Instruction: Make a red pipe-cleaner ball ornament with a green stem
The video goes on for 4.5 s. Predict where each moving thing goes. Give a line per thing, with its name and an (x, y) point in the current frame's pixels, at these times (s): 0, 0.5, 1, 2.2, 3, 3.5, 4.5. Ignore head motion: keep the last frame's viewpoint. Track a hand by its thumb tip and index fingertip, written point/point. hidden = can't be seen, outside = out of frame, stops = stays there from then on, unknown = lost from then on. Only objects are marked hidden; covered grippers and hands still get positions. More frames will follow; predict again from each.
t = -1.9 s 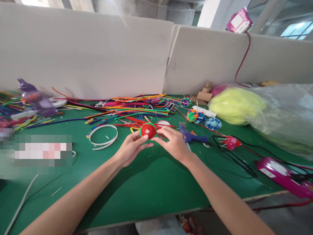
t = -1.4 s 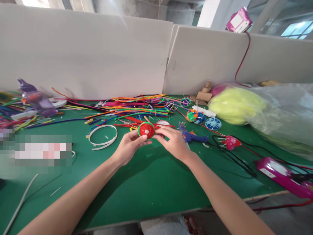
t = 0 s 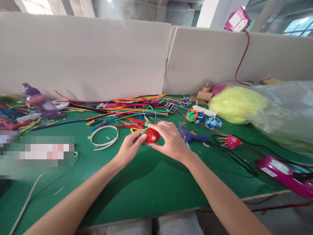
red pipe-cleaner ball ornament with green stem: (151, 135) (151, 133) (151, 135) (144, 124) (152, 131) (144, 123) (144, 127)
left hand: (149, 135)/(149, 141) (147, 134)/(149, 136) (146, 134)/(147, 133) (144, 132)/(144, 135) (146, 134)/(147, 138) (141, 129)/(141, 130) (146, 134)/(145, 137)
right hand: (148, 143)/(147, 127) (154, 137)/(150, 125) (158, 132)/(151, 123) (156, 128)/(158, 118) (160, 131)/(159, 128) (164, 122)/(164, 124) (150, 138)/(150, 141)

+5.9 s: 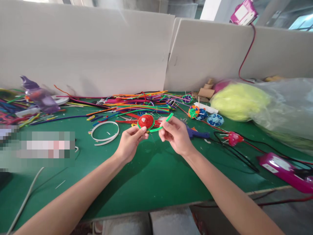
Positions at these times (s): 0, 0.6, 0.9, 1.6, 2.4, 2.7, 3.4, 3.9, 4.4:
red pipe-cleaner ball ornament with green stem: (146, 121) (139, 118) (130, 113) (141, 119) (148, 123) (145, 122) (150, 124) (148, 123) (150, 121)
left hand: (147, 128)/(147, 131) (138, 121)/(136, 124) (130, 118)/(128, 121) (143, 124)/(141, 130) (149, 131)/(147, 137) (148, 128)/(146, 135) (150, 132)/(148, 138) (149, 129)/(147, 135) (150, 130)/(150, 135)
right hand: (163, 122)/(163, 127) (166, 121)/(164, 125) (154, 135)/(148, 132) (167, 120)/(162, 121) (149, 137)/(147, 144) (152, 136)/(151, 144) (151, 135)/(150, 143) (152, 134)/(151, 140) (155, 131)/(157, 139)

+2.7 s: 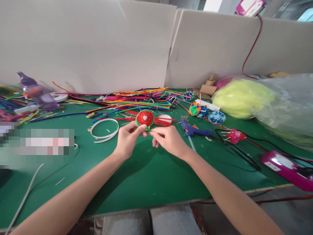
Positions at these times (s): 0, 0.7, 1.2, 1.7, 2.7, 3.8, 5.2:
red pipe-cleaner ball ornament with green stem: (145, 119) (150, 121) (147, 120) (150, 118) (152, 120) stops
right hand: (151, 133)/(151, 142) (150, 133)/(149, 140) (151, 132)/(151, 138) (154, 129)/(157, 137) (154, 132)/(155, 137) (153, 132)/(154, 138) (154, 128)/(152, 123)

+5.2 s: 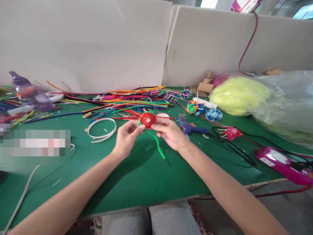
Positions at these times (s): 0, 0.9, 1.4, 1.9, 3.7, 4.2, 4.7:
red pipe-cleaner ball ornament with green stem: (147, 120) (152, 118) (153, 117) (153, 116) (149, 120) (150, 121) (154, 115)
left hand: (145, 126)/(144, 126) (30, 149)/(48, 125) (26, 155)/(42, 134) (34, 152)/(44, 136) unknown
right hand: (151, 127)/(149, 122) (154, 123)/(155, 121) (155, 122)/(155, 121) (155, 122)/(155, 121) (152, 126)/(153, 125) (151, 127)/(152, 124) (156, 121)/(157, 121)

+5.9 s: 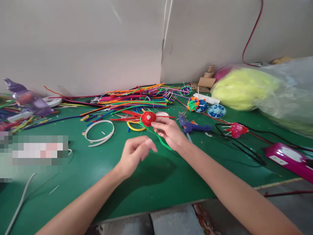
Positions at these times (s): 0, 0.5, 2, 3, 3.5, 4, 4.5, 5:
red pipe-cleaner ball ornament with green stem: (148, 119) (144, 120) (142, 121) stops
left hand: (151, 139)/(155, 152) (142, 126)/(143, 129) (144, 128)/(142, 132) (142, 126)/(143, 128) (141, 125)/(142, 126) (140, 126)/(141, 127) (142, 126)/(144, 126) (141, 125)/(144, 123)
right hand: (151, 124)/(150, 122) (146, 126)/(145, 123) (143, 127)/(147, 130) (144, 126)/(147, 131) (148, 122)/(146, 122) (149, 121)/(147, 123) (146, 124)/(143, 124) (144, 128)/(143, 128)

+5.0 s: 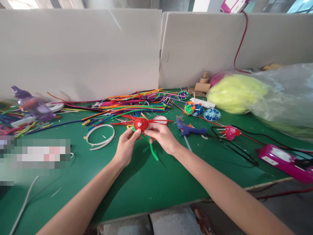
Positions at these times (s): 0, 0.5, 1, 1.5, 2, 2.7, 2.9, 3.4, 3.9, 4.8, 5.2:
left hand: (141, 129)/(143, 127) (141, 130)/(141, 130) (142, 131)/(142, 134) (140, 129)/(139, 132) (139, 129)/(138, 132) (142, 132)/(141, 133) (143, 131)/(140, 138) (143, 130)/(137, 139) (145, 133)/(144, 131) stops
right hand: (143, 132)/(143, 132) (143, 132)/(143, 131) (141, 133)/(142, 131) (145, 129)/(144, 130) (145, 129)/(144, 130) (151, 122)/(148, 124) (150, 124)/(148, 126) (150, 127)/(149, 125) (149, 127)/(151, 126) (147, 132)/(148, 125) (149, 131)/(148, 125)

